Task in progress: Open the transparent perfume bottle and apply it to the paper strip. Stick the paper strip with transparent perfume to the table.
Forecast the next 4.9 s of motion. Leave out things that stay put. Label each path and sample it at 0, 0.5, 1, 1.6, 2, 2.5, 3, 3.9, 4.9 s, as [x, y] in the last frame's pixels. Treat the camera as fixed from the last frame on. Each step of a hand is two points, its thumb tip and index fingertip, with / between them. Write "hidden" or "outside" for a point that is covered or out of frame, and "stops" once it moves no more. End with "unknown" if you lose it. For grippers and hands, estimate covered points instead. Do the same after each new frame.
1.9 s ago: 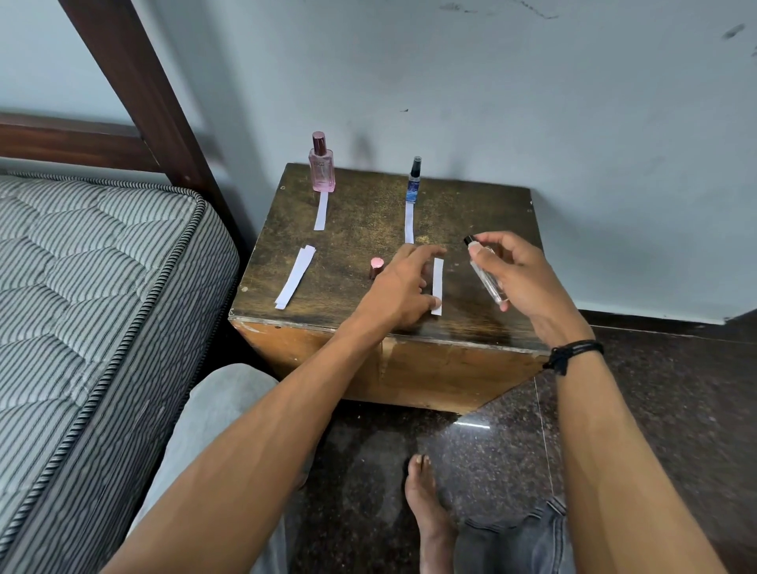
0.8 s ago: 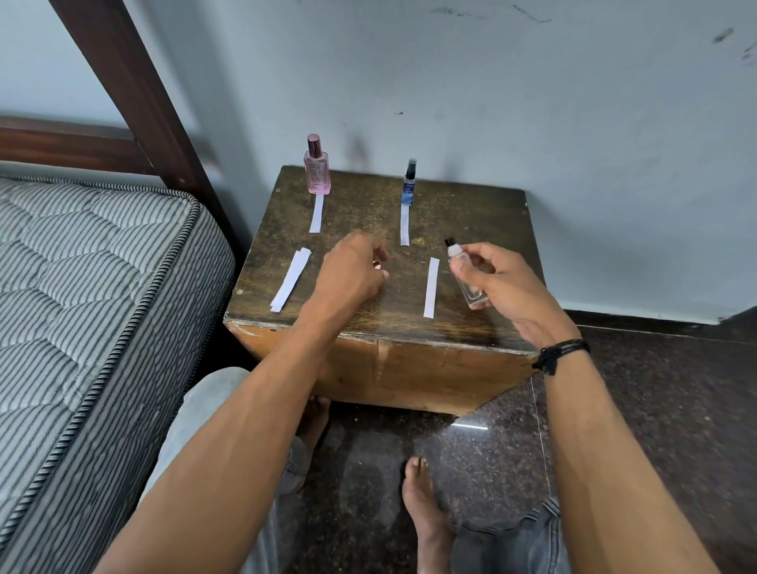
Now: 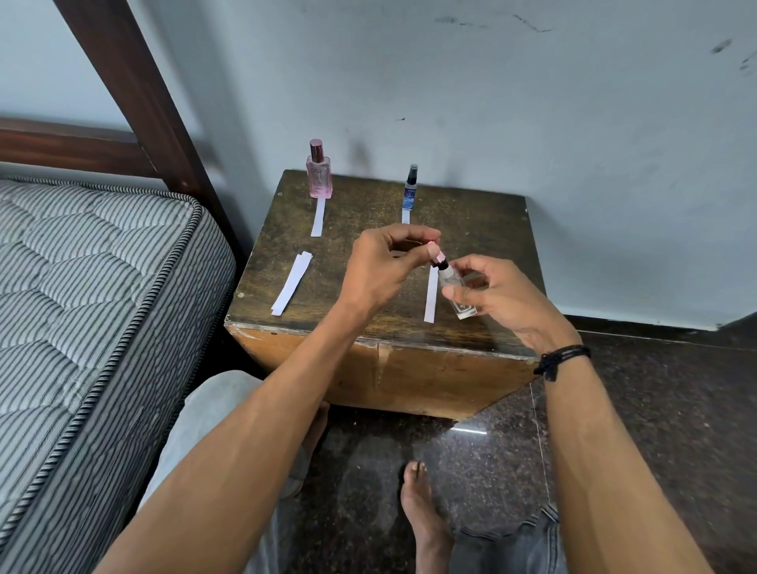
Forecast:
clear glass perfume bottle: [457, 292] [456, 296] [426, 283] [381, 287] stops
pink metallic bottle cap: [436, 253] [442, 262] [425, 242] [384, 263] stops
white paper strip: [432, 293] [432, 293] [432, 293] [432, 293] [432, 293] [412, 284] [410, 289] [408, 291] [401, 286]
left hand: [435, 250]/[434, 239] [445, 263]/[444, 248] [430, 247]/[434, 222] [350, 193]/[346, 175] [316, 180]/[320, 175] [310, 182]/[311, 181] [312, 183]/[314, 183] [318, 187]/[318, 186] [322, 191]/[323, 191]
right hand: [441, 289]/[439, 273] [438, 290]/[439, 274] [412, 272]/[419, 257] [369, 287]/[380, 269] [437, 272]/[434, 249] [436, 256]/[433, 253] [436, 264]/[435, 263] [434, 268]/[434, 264] [437, 259]/[432, 255]

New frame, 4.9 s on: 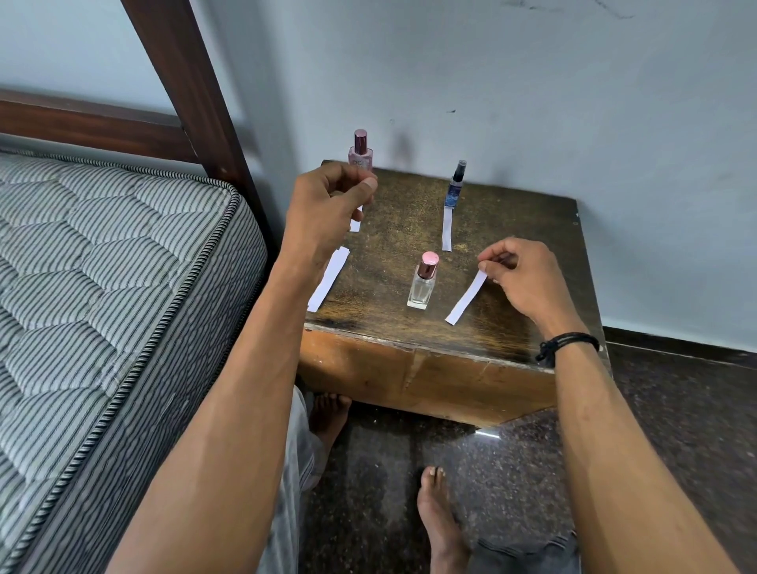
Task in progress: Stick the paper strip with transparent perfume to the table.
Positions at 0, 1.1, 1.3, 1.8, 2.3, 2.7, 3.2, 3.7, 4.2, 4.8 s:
white paper strip: [467, 297] [529, 272] [555, 260] [667, 197] [671, 197] hidden [651, 209] [610, 205] [619, 220] [621, 222]
left hand: [370, 185]/[371, 185] [406, 173]/[410, 165] [490, 225]/[507, 198] [532, 257]/[538, 240] [534, 266]/[535, 249] [527, 260]/[529, 243] [525, 259]/[527, 236] [515, 248]/[513, 223] [514, 256]/[511, 233] [507, 251]/[508, 223]
right hand: [482, 263]/[477, 258] [531, 231]/[530, 225] [551, 217]/[553, 210] [598, 165]/[606, 149] [585, 163]/[595, 146] [551, 198]/[565, 171] [557, 188]/[573, 167] [576, 182]/[584, 162] [579, 185]/[588, 165] [574, 196]/[580, 179]

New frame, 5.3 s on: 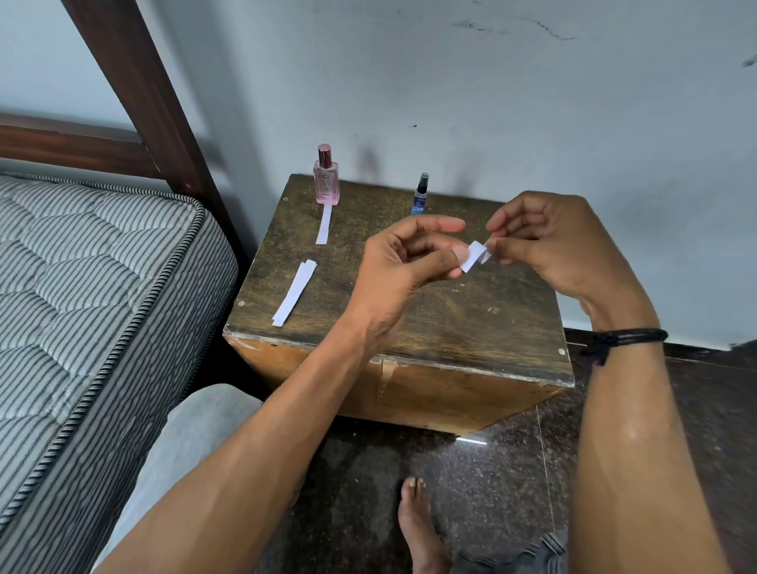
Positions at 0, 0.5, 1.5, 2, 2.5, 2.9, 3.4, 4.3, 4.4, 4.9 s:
white paper strip: [477, 253] [485, 236] [497, 241] [499, 248] [502, 242] [506, 247] [525, 254] [527, 305] [527, 314] [516, 280]
left hand: [461, 259]/[459, 229] [447, 258]/[447, 231] [467, 272]/[466, 249] [468, 271]/[465, 244] [470, 271]/[464, 243] [481, 281]/[473, 255] [453, 288]/[480, 288] [480, 388]/[490, 399] [476, 370]/[491, 381] [503, 379]/[484, 313]
right hand: [488, 249]/[490, 233] [520, 213]/[533, 194] [525, 197]/[540, 171] [521, 213]/[532, 189] [536, 197]/[550, 173] [531, 201]/[541, 177] [547, 223]/[552, 200] [534, 274]/[534, 249] [531, 282]/[531, 255] [526, 250]/[527, 234]

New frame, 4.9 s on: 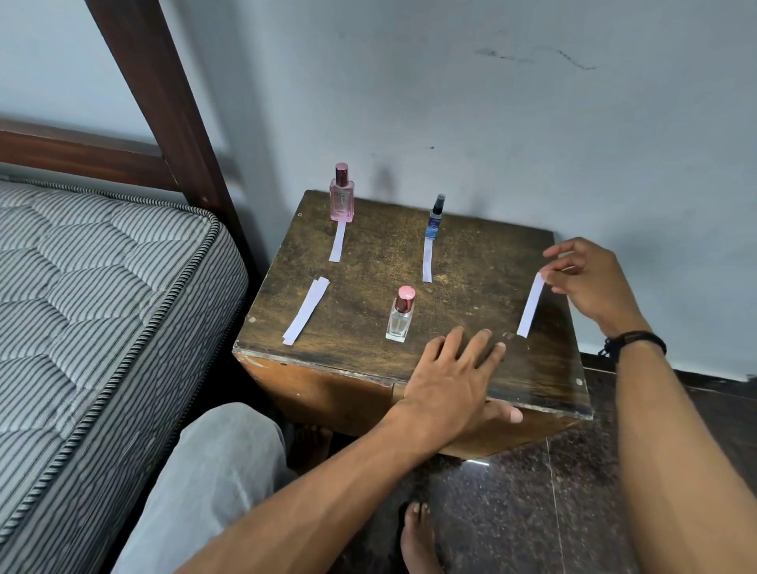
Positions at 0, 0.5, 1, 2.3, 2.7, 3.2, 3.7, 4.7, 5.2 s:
clear glass perfume bottle: [399, 323] [399, 323] [399, 323] [399, 323] [399, 323] [399, 323] [399, 323] [400, 322] [488, 291]
pink metallic bottle cap: [405, 298] [405, 298] [405, 298] [405, 298] [405, 298] [405, 298] [405, 298] [406, 300] [501, 267]
white paper strip: [531, 305] [530, 286] [530, 285] [536, 284] [538, 285] [535, 280] stops
left hand: [519, 410]/[499, 339] [510, 439]/[517, 361] [508, 456]/[519, 369] [525, 461]/[530, 431] [513, 455]/[534, 440] [508, 462]/[522, 447] [508, 467]/[519, 450] [491, 461]/[492, 457] [500, 441]/[504, 439]
right hand: [542, 275]/[544, 259] [539, 263]/[538, 248] [528, 261]/[528, 250] [537, 306]/[534, 303] [541, 304]/[537, 299] [533, 302]/[531, 295] [540, 300]/[538, 285] [392, 337]/[400, 312] [479, 306]/[484, 281]

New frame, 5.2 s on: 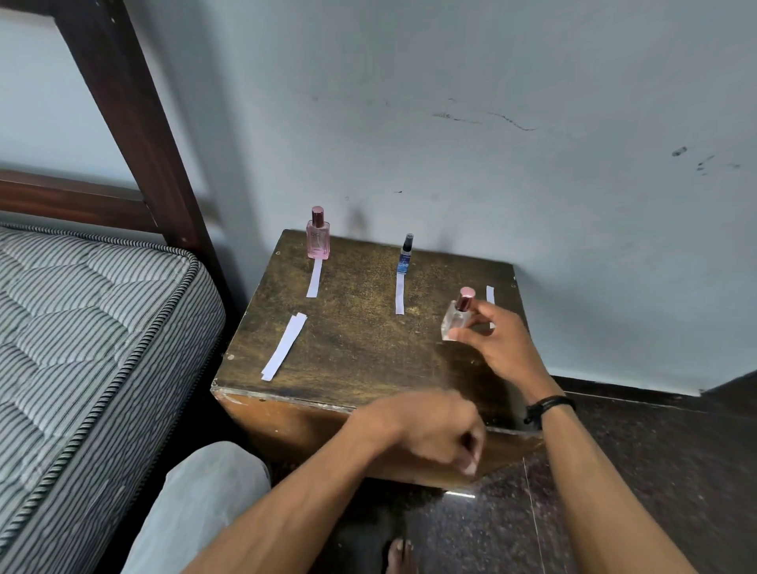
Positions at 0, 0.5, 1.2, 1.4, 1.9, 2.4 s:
clear glass perfume bottle: [455, 321] [502, 295] [501, 273] stops
pink metallic bottle cap: [466, 298] [513, 276] [508, 256] [504, 256] stops
white paper strip: [491, 297] [491, 297] [501, 310] stops
left hand: [471, 464]/[476, 462] [468, 316]/[471, 300] [478, 303]/[496, 292] stops
right hand: [448, 335]/[452, 312] [496, 303]/[495, 288] [497, 285]/[500, 264] [495, 284]/[499, 264] [499, 283]/[497, 268] [500, 289]/[514, 261]

